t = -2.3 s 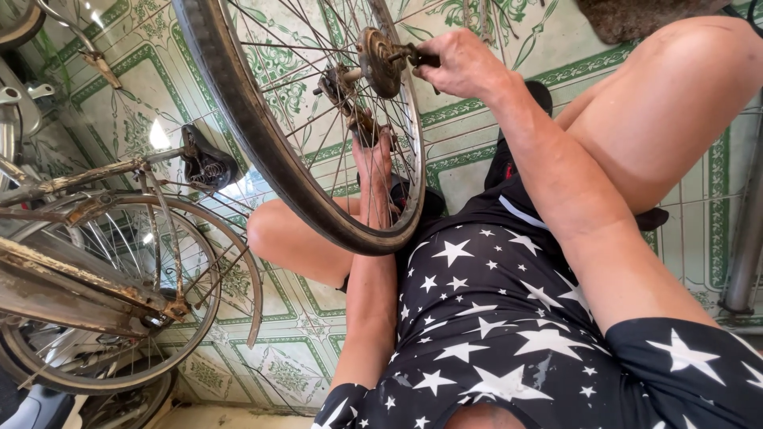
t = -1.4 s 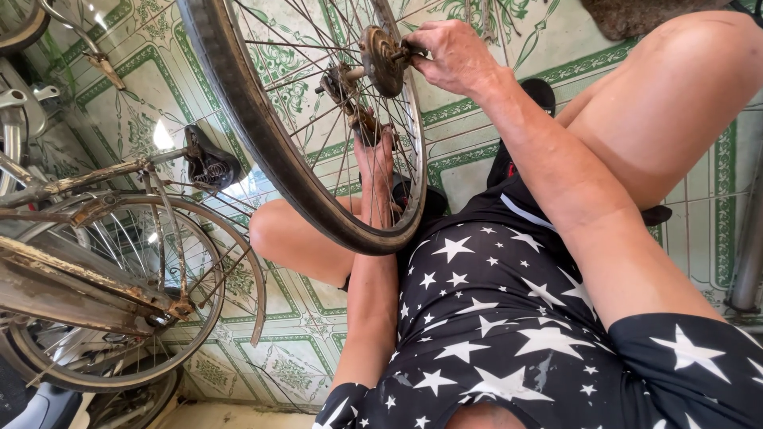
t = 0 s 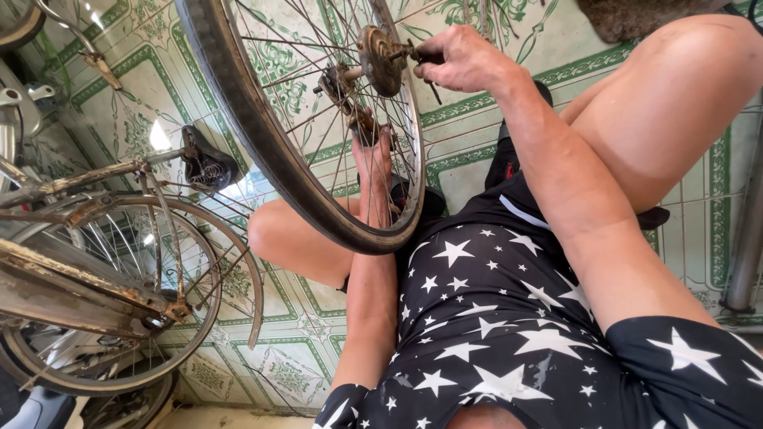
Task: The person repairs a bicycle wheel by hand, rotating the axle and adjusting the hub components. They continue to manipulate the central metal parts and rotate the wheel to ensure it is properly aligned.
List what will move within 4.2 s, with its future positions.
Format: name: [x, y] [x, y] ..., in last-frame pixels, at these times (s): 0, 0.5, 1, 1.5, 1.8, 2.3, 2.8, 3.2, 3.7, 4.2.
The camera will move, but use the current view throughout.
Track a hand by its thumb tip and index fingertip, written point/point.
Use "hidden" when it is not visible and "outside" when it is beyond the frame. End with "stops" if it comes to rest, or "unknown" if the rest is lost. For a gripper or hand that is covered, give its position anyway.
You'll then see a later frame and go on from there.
small dark socket wrench: [423, 57] [418, 60] [417, 60] [416, 59] [416, 59] [415, 58] [412, 53] [406, 49] [422, 56] [417, 57]
right hand: [422, 70]/[419, 53] [416, 75]/[415, 61] [416, 72]/[413, 60] [408, 73]/[408, 58] [410, 76]/[411, 59] [414, 69]/[410, 55] [409, 63]/[410, 54] [411, 52]/[405, 31] [421, 68]/[417, 55] [414, 74]/[414, 55]

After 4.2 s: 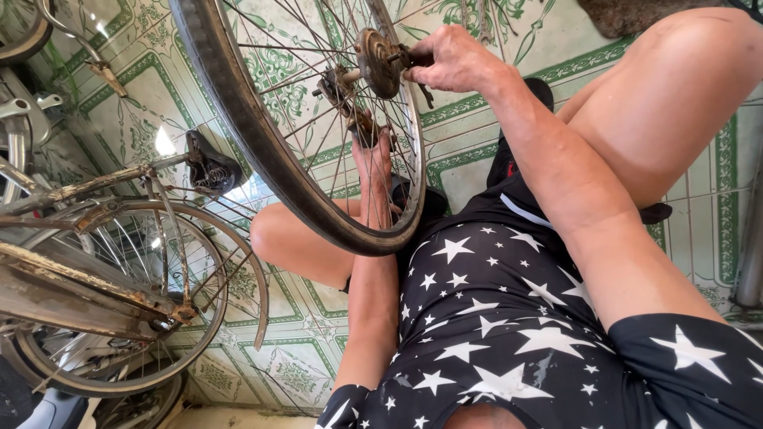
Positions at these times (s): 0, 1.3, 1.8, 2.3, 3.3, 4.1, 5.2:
right hand: [414, 76]/[414, 57] [412, 50]/[400, 34] [420, 74]/[417, 60] [411, 75]/[409, 57] [416, 51]/[401, 33] [418, 74]/[413, 57] [413, 76]/[410, 61]

